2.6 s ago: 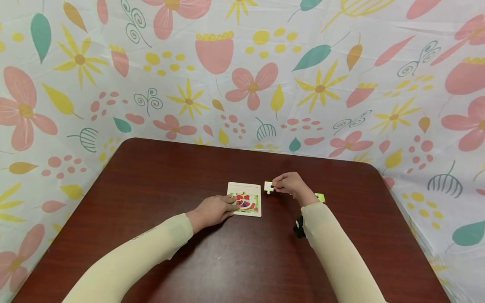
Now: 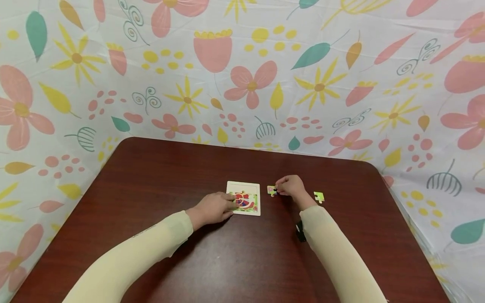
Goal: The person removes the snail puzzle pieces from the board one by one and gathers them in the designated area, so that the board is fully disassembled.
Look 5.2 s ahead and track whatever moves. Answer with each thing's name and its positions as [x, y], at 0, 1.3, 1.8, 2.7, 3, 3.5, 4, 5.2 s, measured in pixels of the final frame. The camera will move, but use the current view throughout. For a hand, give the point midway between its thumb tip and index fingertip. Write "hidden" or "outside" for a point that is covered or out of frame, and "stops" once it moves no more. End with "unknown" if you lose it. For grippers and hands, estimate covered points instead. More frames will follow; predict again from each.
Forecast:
right hand: [283, 185] [263, 189] [261, 192] stops

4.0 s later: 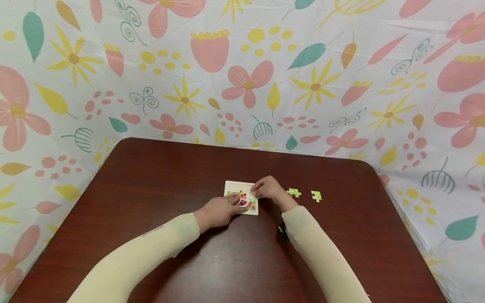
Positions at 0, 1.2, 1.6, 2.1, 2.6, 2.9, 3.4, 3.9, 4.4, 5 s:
green puzzle piece with red tab: [252, 198] [251, 197] [251, 196] [253, 195] [269, 194] [286, 191] [301, 194] [312, 200] [318, 208] [320, 213]
right hand: [260, 192] [260, 192] [259, 192] [263, 190] [279, 188] [296, 187] [312, 190] [322, 196] [328, 204] [330, 209]

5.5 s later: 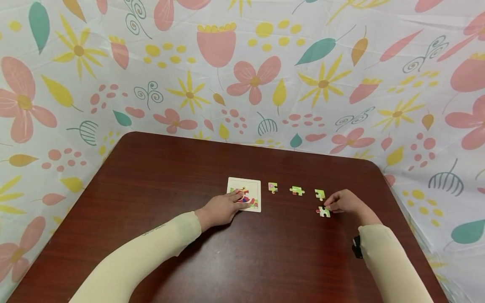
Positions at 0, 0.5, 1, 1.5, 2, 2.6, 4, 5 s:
right hand: [334, 207] [333, 208] [334, 209] [325, 198] [293, 180] [268, 182] [255, 189] [255, 188]

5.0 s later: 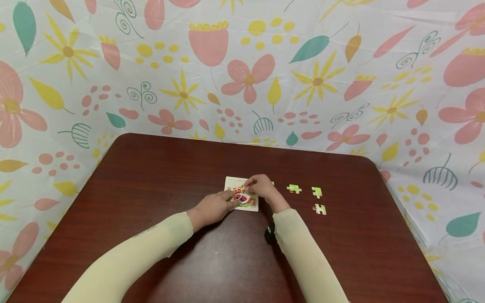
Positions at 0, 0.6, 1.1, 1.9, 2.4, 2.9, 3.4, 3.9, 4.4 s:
red, yellow and purple puzzle piece: [242, 192] [243, 191] [245, 192] [266, 195] [285, 196] [291, 200] [295, 203] stops
right hand: [252, 188] [253, 187] [257, 186] [277, 189] [296, 192] [301, 195] [305, 198] stops

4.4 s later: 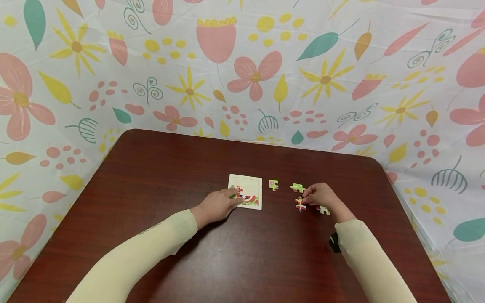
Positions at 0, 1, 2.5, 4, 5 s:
left hand: [248, 202] [247, 203] [240, 205] stops
right hand: [311, 199] [299, 183] [251, 187] [247, 187] [252, 187]

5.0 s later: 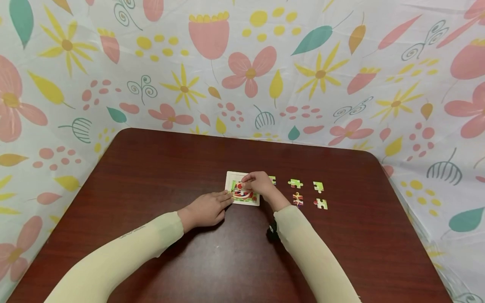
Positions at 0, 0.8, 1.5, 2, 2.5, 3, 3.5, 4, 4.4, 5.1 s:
red puzzle piece with green edge: [238, 186] [260, 183] [266, 189] [270, 193] stops
right hand: [249, 184] [271, 182] [278, 187] [282, 192] [282, 193] [283, 194] [283, 194] [283, 194] [284, 194] [272, 186]

